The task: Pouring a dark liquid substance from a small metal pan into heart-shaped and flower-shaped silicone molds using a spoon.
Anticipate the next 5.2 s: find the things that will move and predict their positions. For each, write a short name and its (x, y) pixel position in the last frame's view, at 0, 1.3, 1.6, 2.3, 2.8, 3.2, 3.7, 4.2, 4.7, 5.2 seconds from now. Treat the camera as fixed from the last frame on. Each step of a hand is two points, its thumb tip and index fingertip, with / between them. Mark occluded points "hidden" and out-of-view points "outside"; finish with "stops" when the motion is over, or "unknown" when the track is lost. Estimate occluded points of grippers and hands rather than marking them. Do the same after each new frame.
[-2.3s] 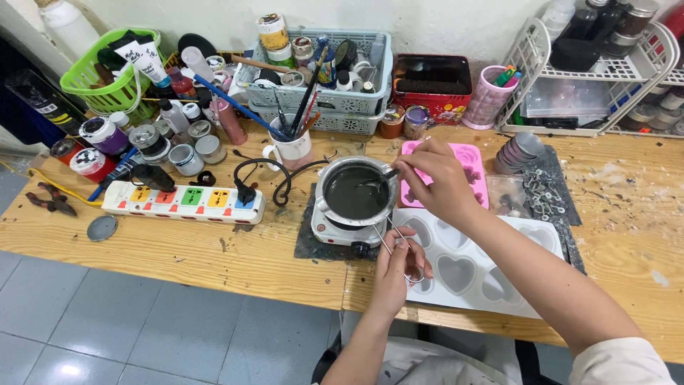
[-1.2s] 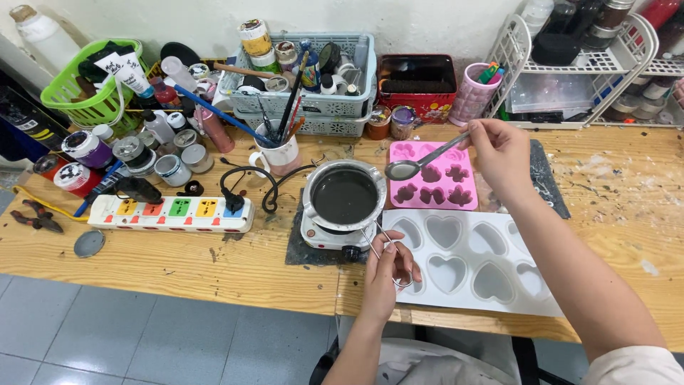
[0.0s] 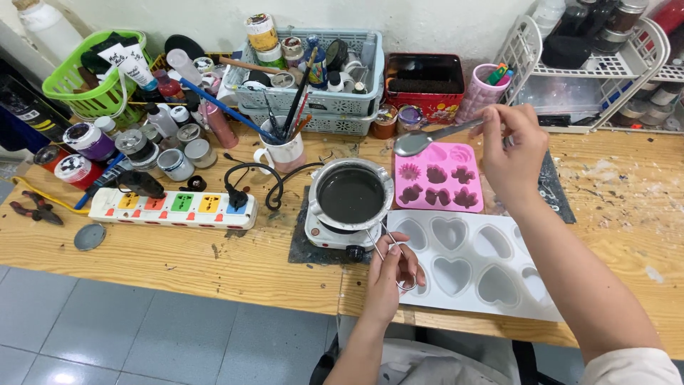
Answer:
metal spoon: (436, 136) (433, 160) (446, 159) (438, 146) (381, 170) (379, 184) (417, 163) (442, 153) (440, 147) (386, 167)
right hand: (485, 114)/(481, 114) (481, 122)/(472, 129) (483, 129)/(476, 132) (455, 153)/(456, 147) (410, 159)/(410, 152) (408, 151)/(403, 152) (464, 128)/(457, 132) (470, 134)/(467, 136) (458, 144)/(459, 141) (420, 153)/(418, 147)

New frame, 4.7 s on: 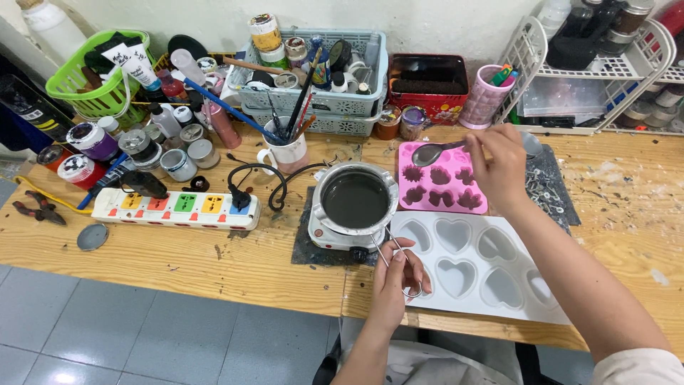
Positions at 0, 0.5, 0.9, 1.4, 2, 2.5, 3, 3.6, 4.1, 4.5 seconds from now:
metal spoon: (446, 147) (391, 167) (383, 182) (395, 182) (441, 152) (441, 138) (427, 140) (395, 181) (395, 184) (406, 177)
right hand: (463, 143)/(465, 141) (426, 153)/(424, 146) (400, 170)/(398, 164) (435, 141)/(427, 146) (486, 121)/(477, 126) (459, 131)/(459, 127) (485, 116)/(477, 118) (409, 166)/(404, 166) (433, 147)/(426, 155) (447, 139)/(440, 144)

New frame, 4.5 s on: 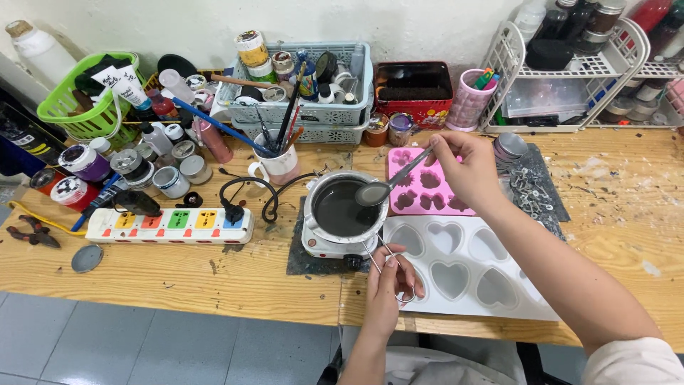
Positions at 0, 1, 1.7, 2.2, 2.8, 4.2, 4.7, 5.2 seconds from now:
metal spoon: (394, 180) (432, 145) (429, 135) (372, 184) (382, 189) (430, 140) (429, 140) (379, 175)
right hand: (432, 140)/(426, 145) (463, 123)/(460, 126) (459, 125)/(455, 126) (396, 177)/(395, 170) (419, 150)/(412, 157) (449, 128)/(448, 125) (461, 125)/(460, 123) (406, 163)/(405, 157)

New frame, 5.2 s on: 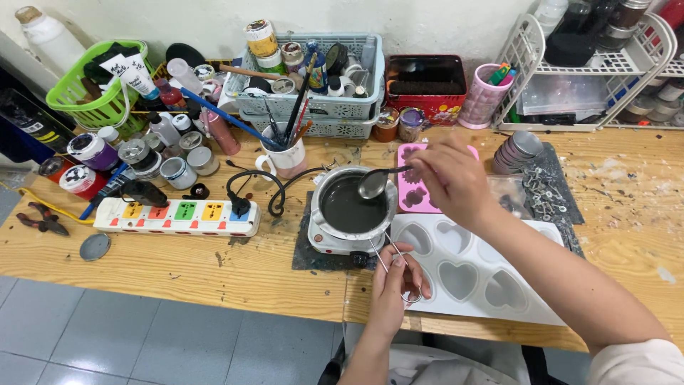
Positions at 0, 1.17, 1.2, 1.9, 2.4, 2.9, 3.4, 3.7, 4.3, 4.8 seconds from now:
metal spoon: (390, 172) (424, 170) (426, 170) (473, 143) (466, 136) (414, 157) (385, 193) (390, 187) (427, 170) (467, 145)
right hand: (418, 160)/(418, 153) (471, 131)/(463, 136) (475, 130)/(466, 134) (507, 123)/(502, 127) (481, 131)/(484, 130) (466, 131)/(462, 131) (408, 168)/(405, 164) (427, 148)/(419, 154) (473, 130)/(466, 136) (508, 117)/(500, 122)

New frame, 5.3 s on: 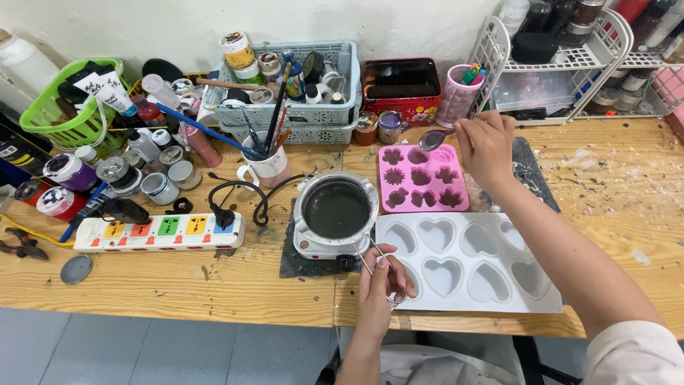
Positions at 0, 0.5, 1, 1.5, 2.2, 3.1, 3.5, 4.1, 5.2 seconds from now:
metal spoon: (445, 134) (410, 144) (364, 190) (377, 183) (421, 159) (447, 141) (469, 137) (441, 134) (375, 190)
right hand: (457, 126)/(459, 125) (465, 117)/(462, 117) (375, 179)/(375, 174) (414, 139)/(409, 144) (467, 121)/(460, 128) (479, 118)/(475, 122) (495, 123)/(494, 123) (500, 118)/(491, 121) (411, 152)/(404, 156)

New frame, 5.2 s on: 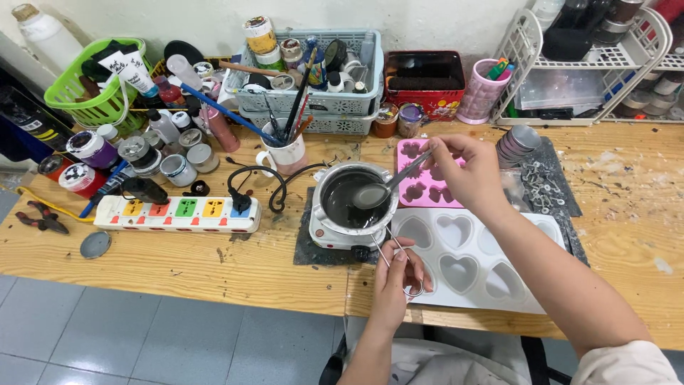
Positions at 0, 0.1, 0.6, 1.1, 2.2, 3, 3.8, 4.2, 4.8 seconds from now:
metal spoon: (393, 182) (399, 179) (430, 172) (482, 148) (471, 132) (387, 186) (417, 174) (455, 158) (497, 138)
right hand: (433, 145)/(425, 149) (439, 140)/(431, 145) (480, 135)/(469, 140) (532, 119)/(522, 123) (522, 115)/(517, 120) (417, 158)/(410, 157) (466, 142)/(455, 146) (508, 132)/(499, 135) (525, 124)/(524, 125)

